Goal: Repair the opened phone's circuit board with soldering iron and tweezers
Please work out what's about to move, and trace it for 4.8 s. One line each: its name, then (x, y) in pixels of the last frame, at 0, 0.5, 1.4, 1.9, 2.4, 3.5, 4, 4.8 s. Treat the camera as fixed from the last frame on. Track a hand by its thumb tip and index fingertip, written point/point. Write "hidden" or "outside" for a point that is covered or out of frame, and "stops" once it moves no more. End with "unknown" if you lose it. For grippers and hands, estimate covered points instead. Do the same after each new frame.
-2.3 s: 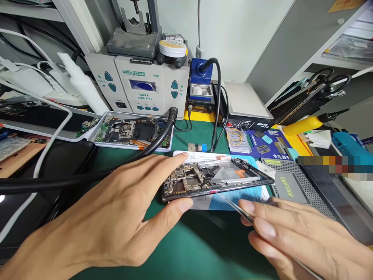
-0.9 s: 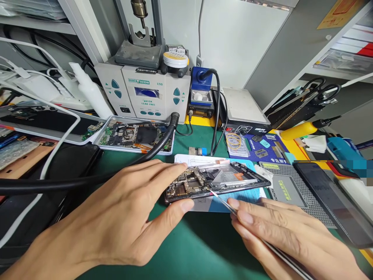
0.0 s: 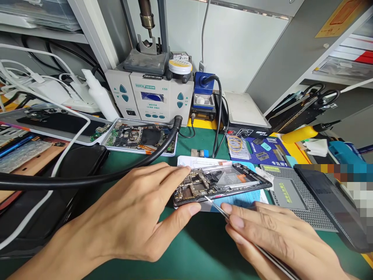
opened phone with exposed circuit board: (220, 184) (221, 184) (212, 189) (215, 188) (212, 186) (212, 183) stops
long metal tweezers: (256, 243) (254, 244) (340, 240) (269, 249) (251, 237) (239, 233) stops
left hand: (190, 200)/(196, 176) (190, 202)/(195, 173) (192, 215)/(195, 175) (201, 207)/(199, 171) (200, 204)/(196, 171) stops
right hand: (237, 228)/(232, 223) (237, 228)/(230, 227) (264, 206)/(250, 194) (228, 215)/(222, 221) (218, 212)/(211, 211) (219, 213)/(206, 208) (220, 214)/(208, 210) (219, 216)/(203, 209)

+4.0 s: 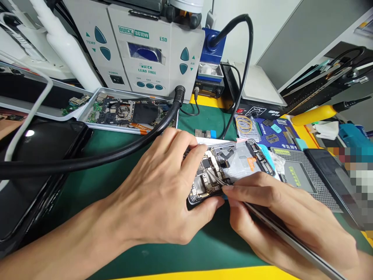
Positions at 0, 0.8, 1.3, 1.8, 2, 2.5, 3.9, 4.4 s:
right hand: (239, 204)/(228, 202) (238, 206)/(223, 201) (236, 203)/(223, 199) (238, 205)/(223, 203) (238, 205)/(222, 201) (244, 203)/(234, 201) (242, 201)/(236, 198) (242, 202)/(239, 199)

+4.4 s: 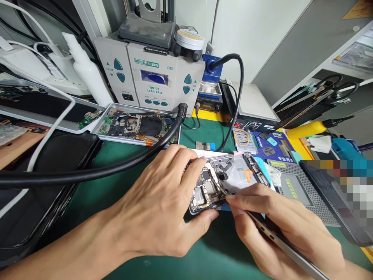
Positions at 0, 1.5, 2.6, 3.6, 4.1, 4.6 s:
left hand: (208, 204)/(208, 169) (207, 204)/(212, 185) (208, 203)/(209, 186) (210, 204)/(209, 188) (207, 206)/(210, 175) (205, 204)/(204, 170)

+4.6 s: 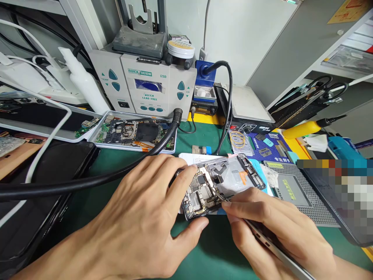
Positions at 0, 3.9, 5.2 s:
opened phone with exposed circuit board: (219, 183) (233, 190) (223, 207)
long metal tweezers: (267, 242) hidden (305, 195)
left hand: (200, 209)/(199, 174) (190, 203)/(202, 172) (180, 186)/(196, 164)

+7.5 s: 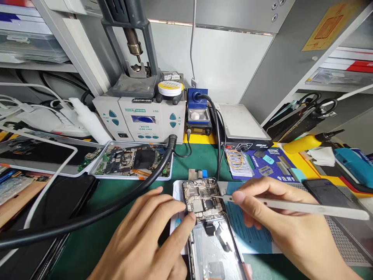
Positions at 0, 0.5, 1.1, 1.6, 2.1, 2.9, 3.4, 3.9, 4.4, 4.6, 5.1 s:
long metal tweezers: (294, 207) (309, 213) (304, 210) (303, 209) (304, 206) (304, 215) (298, 216) (300, 219) (301, 220) (300, 220) (298, 224)
left hand: (168, 235)/(194, 221) (166, 231)/(189, 217) (164, 232)/(186, 220) (166, 235)/(188, 220) (167, 230)/(186, 220) (167, 228)/(185, 219) (167, 230)/(186, 223) (173, 235)/(185, 245) (172, 234)/(191, 238) (165, 233)/(185, 229) (165, 231)/(184, 229)
right hand: (233, 195)/(239, 208) (246, 193)/(255, 213) (245, 192)/(253, 211) (245, 189)/(250, 206) (253, 184)/(247, 200) (254, 195)/(244, 193) (248, 194)/(247, 207) (250, 197)/(250, 212) (251, 197)/(249, 213) (248, 204)/(248, 219) (242, 207)/(244, 225)

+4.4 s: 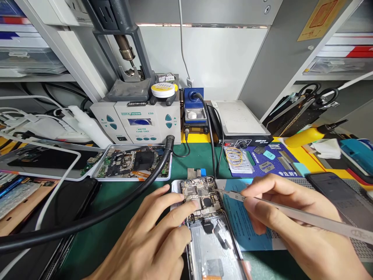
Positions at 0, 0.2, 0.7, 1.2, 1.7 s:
long metal tweezers: (296, 215) (295, 215) (292, 219) (297, 211) (291, 209)
left hand: (170, 232)/(189, 236) (163, 231)/(183, 227) stops
right hand: (246, 194)/(246, 210) (242, 201)/(244, 216) (237, 204)/(240, 222) (240, 193)/(242, 205) (233, 190)/(232, 198)

